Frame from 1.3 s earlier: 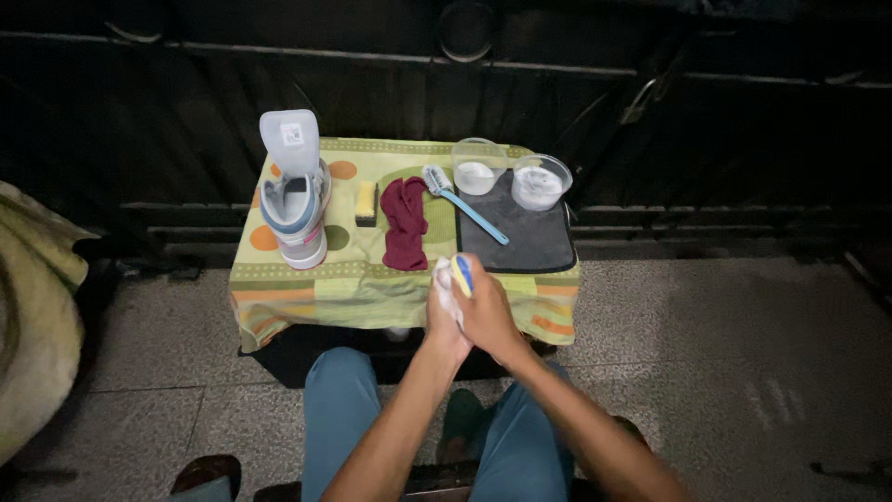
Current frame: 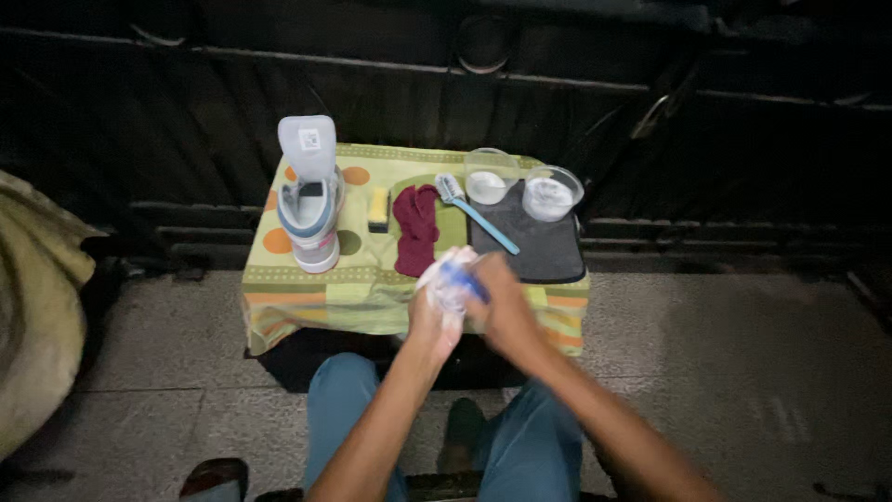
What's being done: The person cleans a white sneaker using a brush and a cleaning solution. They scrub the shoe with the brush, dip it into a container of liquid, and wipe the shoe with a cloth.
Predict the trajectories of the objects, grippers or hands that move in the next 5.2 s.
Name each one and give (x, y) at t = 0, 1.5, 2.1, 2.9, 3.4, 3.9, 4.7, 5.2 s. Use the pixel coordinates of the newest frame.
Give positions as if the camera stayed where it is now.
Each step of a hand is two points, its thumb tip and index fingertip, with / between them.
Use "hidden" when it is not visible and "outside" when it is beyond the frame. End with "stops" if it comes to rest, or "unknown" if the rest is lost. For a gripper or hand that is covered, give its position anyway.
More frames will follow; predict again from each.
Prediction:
yellow and blue scrub brush: (471, 286) (476, 300) (496, 266) (471, 304) (470, 299) (470, 301) (462, 296) (460, 297)
left hand: (456, 258)/(463, 247) (454, 276)/(458, 258) (471, 281)/(464, 265) (443, 275)/(454, 260) stops
right hand: (463, 291)/(465, 270) (467, 283)/(478, 291) (478, 267)/(487, 274) (470, 283)/(482, 288) (468, 277)/(476, 283) (470, 277)/(479, 284) (454, 277)/(464, 283) (455, 277)/(466, 286)

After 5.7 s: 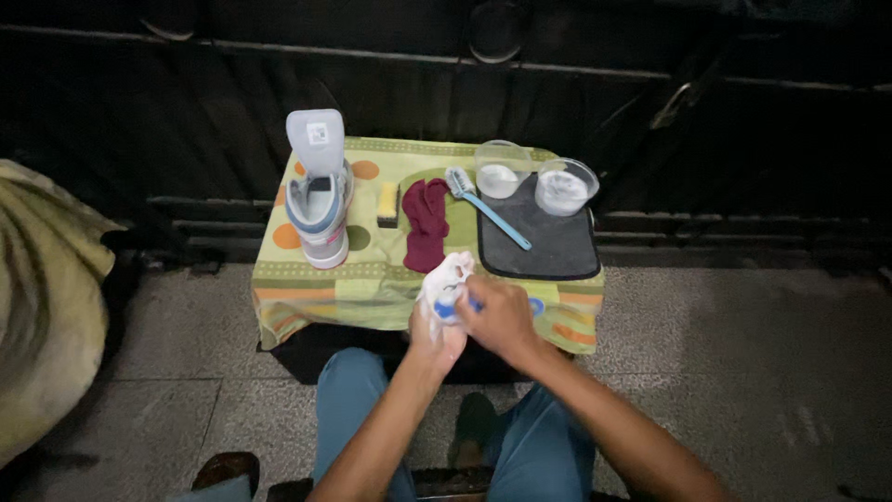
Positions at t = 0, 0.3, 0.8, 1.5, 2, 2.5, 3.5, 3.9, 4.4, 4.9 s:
yellow and blue scrub brush: (471, 305) (475, 285) (471, 285) (480, 304) (474, 284) (469, 280) (451, 314) (456, 290) (448, 323) (446, 318)
white shoelace: (442, 290) (442, 292) (439, 291) (454, 290) (443, 292) (443, 298) (426, 292) (434, 309) (430, 299) (430, 296)
left hand: (443, 274)/(454, 259) (444, 268)/(454, 254) (438, 270)/(447, 255) (428, 260)/(454, 262) (411, 281)/(446, 256) (453, 297)/(434, 277) (428, 271)/(429, 253) (421, 280)/(437, 267) (421, 287)/(428, 270) (428, 287)/(435, 265)
right hand: (469, 283)/(477, 293) (473, 270)/(476, 271) (466, 270)/(476, 280) (464, 278)/(467, 266) (452, 303)/(469, 272) (476, 295)/(473, 257) (440, 321)/(437, 294) (441, 301)/(438, 274) (435, 325)/(435, 301) (442, 308)/(443, 287)

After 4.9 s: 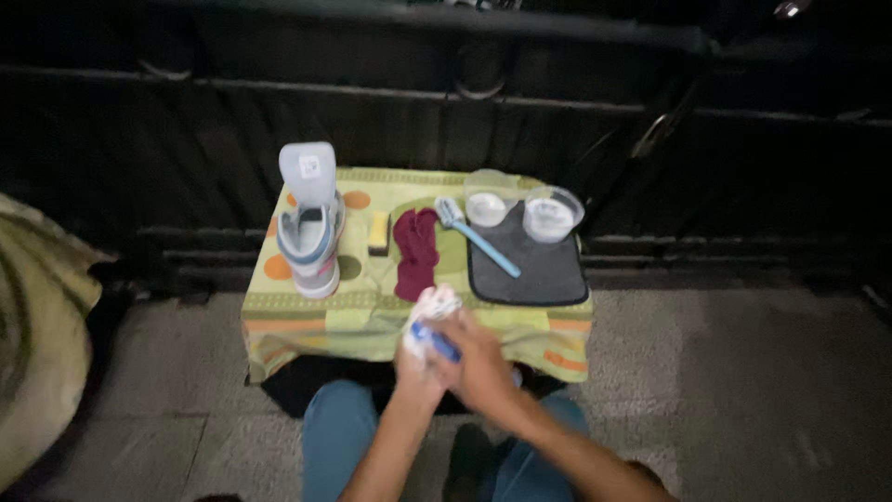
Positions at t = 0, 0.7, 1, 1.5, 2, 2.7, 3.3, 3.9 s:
yellow and blue scrub brush: (442, 344) (475, 292) (473, 313) (475, 298) (477, 304) (484, 290) (486, 336) (482, 315)
white shoelace: (426, 321) (445, 318) (446, 323) (447, 315) (448, 319) (451, 313) (455, 295) (453, 313)
left hand: (425, 312)/(432, 291) (438, 292)/(447, 278) (440, 288)/(453, 282) (444, 284)/(456, 272) (445, 273)/(460, 267) (445, 274)/(460, 264) (433, 278)/(450, 274) (460, 300)/(467, 298)
right hand: (438, 334)/(439, 313) (452, 311)/(457, 293) (451, 315)/(455, 292) (457, 312)/(460, 287) (460, 308)/(464, 287) (457, 308)/(464, 291) (477, 303)/(467, 297) (459, 317)/(469, 270)

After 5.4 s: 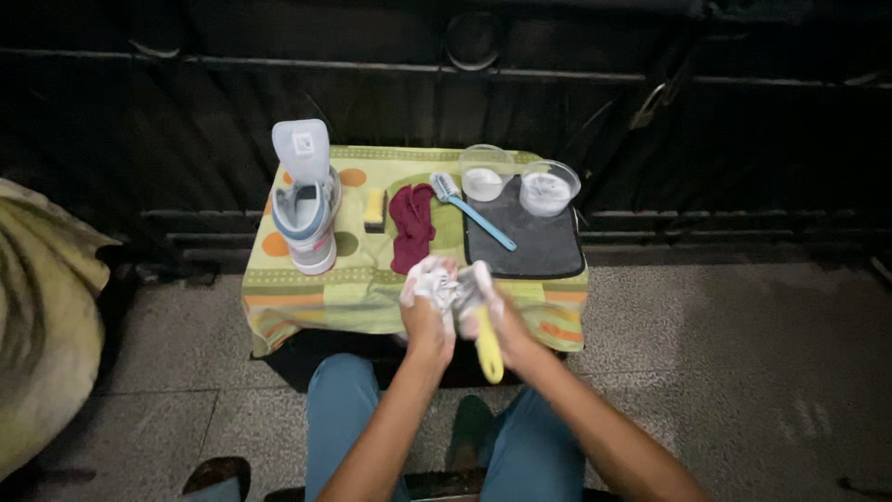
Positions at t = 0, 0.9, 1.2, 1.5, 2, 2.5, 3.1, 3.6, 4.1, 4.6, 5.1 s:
yellow and blue scrub brush: (484, 318) (468, 314) (447, 301) (439, 321) (460, 295) (454, 297) (469, 285) (475, 276) (471, 284) (468, 285) (482, 310)
white shoelace: (440, 289) (442, 302) (428, 306) (432, 295) (433, 301) (438, 304) (443, 307) (443, 297) (443, 298) (441, 305) (449, 284)
left hand: (432, 276)/(434, 260) (431, 282)/(439, 280) (417, 276)/(422, 265) (427, 274)/(439, 270) (429, 276)/(440, 261) (419, 270)/(445, 261) (445, 282)/(450, 265) (444, 272)/(451, 252) (445, 265)/(453, 253) (440, 272)/(448, 260) (435, 261)/(442, 247)
right hand: (475, 279)/(469, 277) (443, 298)/(443, 301) (433, 301)/(424, 291) (427, 319)/(419, 299) (439, 304)/(434, 284) (436, 299)/(431, 278) (451, 294)/(447, 277) (453, 284)/(447, 269) (453, 292)/(443, 274) (452, 292)/(449, 273) (450, 285)/(453, 291)

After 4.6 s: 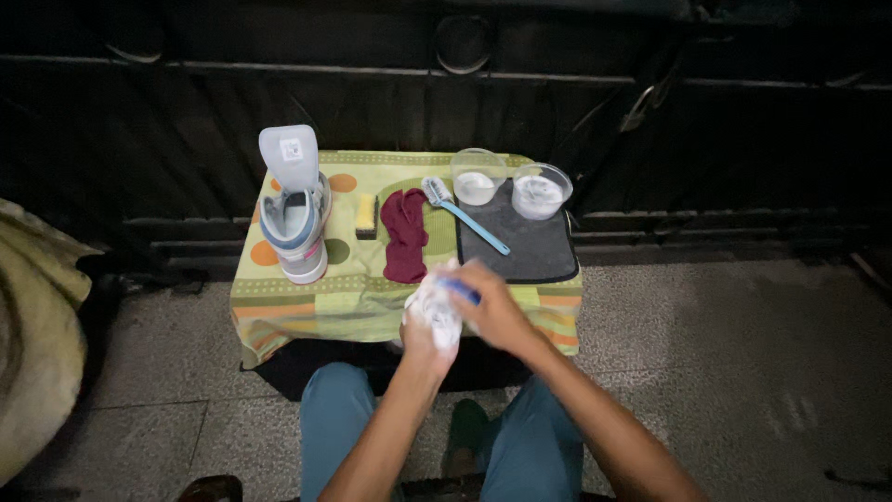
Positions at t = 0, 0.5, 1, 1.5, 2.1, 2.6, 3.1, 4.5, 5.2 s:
yellow and blue scrub brush: (464, 291) (478, 316) (463, 300) (443, 298) (449, 313) (451, 315) (501, 264) (560, 261) (559, 266)
white shoelace: (436, 311) (445, 294) (416, 302) (421, 313) (427, 310) (430, 298) (465, 294) (502, 165) (509, 169)
left hand: (434, 278)/(442, 265) (429, 268)/(436, 253) (390, 281)/(393, 267) (404, 294)/(435, 274) (420, 287)/(432, 270) (432, 272)/(442, 262) (452, 277)/(466, 274) (477, 155)/(478, 153) (503, 154)/(497, 146)
right hand: (448, 299)/(445, 279) (445, 291)/(448, 297) (454, 298)/(436, 285) (432, 308)/(423, 281) (444, 314)/(438, 293) (444, 320)/(440, 296) (493, 269)/(494, 247) (554, 264)/(565, 239) (554, 268)/(565, 243)

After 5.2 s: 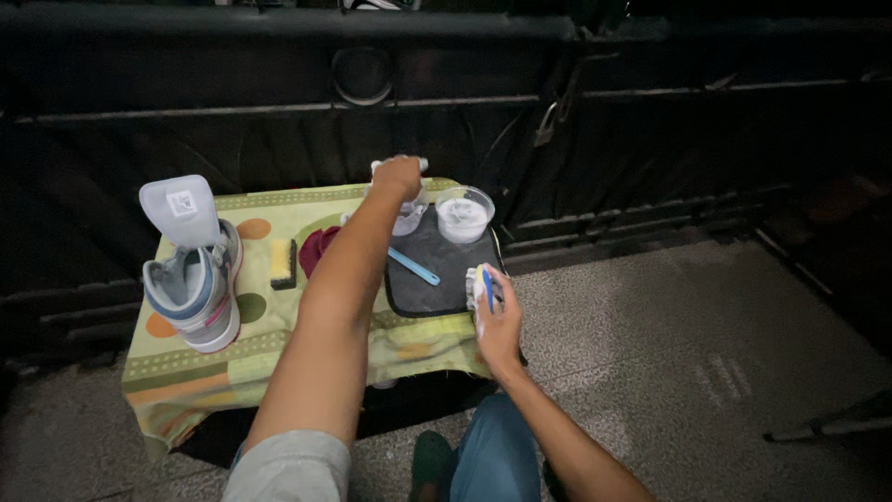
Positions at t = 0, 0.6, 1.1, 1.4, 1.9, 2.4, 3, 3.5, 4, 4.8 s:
yellow and blue scrub brush: (484, 290) (486, 288) (475, 294) (478, 292) (500, 286) (496, 278) (486, 169) (483, 154) (456, 214) (486, 191)
pale gray-white shoelace: (461, 219) (461, 219) (461, 219) (461, 219) (469, 225) (471, 166) (445, 169) (433, 162) (421, 193) (383, 159)
left hand: (418, 179)/(412, 172) (415, 170)/(415, 169) (367, 187)/(370, 179) (378, 177)/(373, 171) (465, 211)/(464, 209) (466, 155)/(479, 152) (429, 167)/(435, 160) (411, 158)/(440, 148) (379, 159)/(403, 167) (398, 140)/(403, 157)
right hand: (479, 293)/(486, 266) (480, 290)/(487, 266) (471, 298)/(479, 270) (473, 298)/(481, 269) (496, 287)/(506, 263) (522, 219)/(493, 229) (448, 148)/(451, 146) (446, 143)/(447, 138) (424, 179)/(430, 177) (473, 203)/(489, 183)

